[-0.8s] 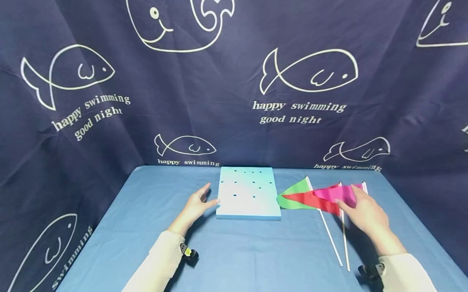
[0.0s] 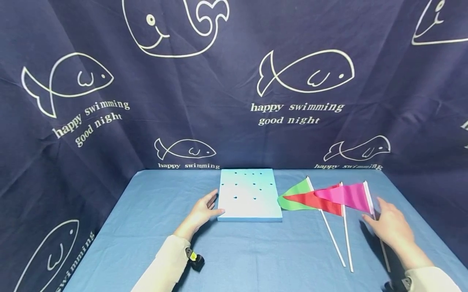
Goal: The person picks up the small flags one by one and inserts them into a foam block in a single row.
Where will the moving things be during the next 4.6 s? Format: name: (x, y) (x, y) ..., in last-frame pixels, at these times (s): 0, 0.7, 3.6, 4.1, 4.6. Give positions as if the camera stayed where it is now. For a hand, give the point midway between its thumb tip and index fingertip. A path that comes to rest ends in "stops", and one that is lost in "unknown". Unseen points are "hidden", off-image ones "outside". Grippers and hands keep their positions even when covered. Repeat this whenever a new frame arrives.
pink triangular flag on a stick: (355, 196) (355, 196) hidden (350, 172) (341, 159)
right hand: (377, 207) (381, 219) unknown

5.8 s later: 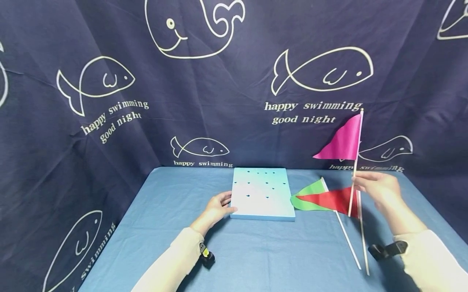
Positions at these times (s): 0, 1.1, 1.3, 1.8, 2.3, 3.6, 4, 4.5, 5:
pink triangular flag on a stick: hidden (327, 128) (324, 127) (316, 125) (304, 124) (288, 129) (288, 130) (287, 132) (285, 133)

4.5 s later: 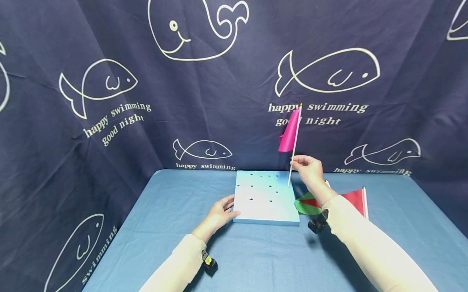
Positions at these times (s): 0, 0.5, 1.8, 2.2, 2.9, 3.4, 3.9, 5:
right hand: (297, 160) (296, 162) (302, 164) (309, 167) (317, 173) (324, 175) (334, 178) (373, 200)

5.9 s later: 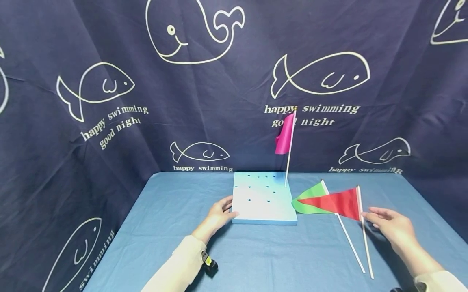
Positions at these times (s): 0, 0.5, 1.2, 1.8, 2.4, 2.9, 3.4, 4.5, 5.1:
red triangular flag on a stick: (344, 204) (344, 204) (344, 205) (342, 206) (347, 206) (353, 197) (358, 192) (354, 173) (351, 162)
right hand: (373, 212) (370, 223) (369, 232) (372, 235) (373, 232) (377, 225) (377, 220) (366, 201) (359, 189)

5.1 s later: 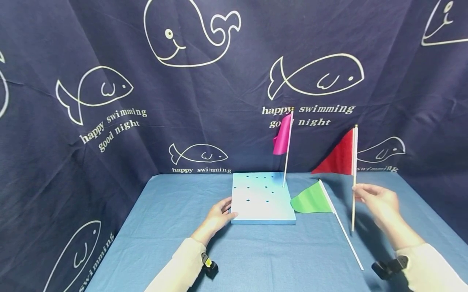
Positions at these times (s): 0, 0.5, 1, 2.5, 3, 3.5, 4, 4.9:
red triangular flag on a stick: (342, 158) (331, 150) (322, 146) (299, 135) (293, 134) (284, 133) (276, 133) (265, 131)
right hand: (356, 188) (346, 179) (339, 175) (309, 168) (301, 166) (291, 163) (283, 162) (273, 155)

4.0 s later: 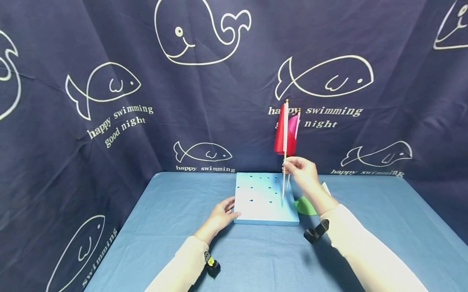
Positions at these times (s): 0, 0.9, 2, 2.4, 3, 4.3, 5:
red triangular flag on a stick: (282, 134) (271, 132) (272, 134) (271, 136) stops
right hand: (288, 163) (278, 156) (278, 158) (278, 160) (277, 163) (278, 163) (284, 164)

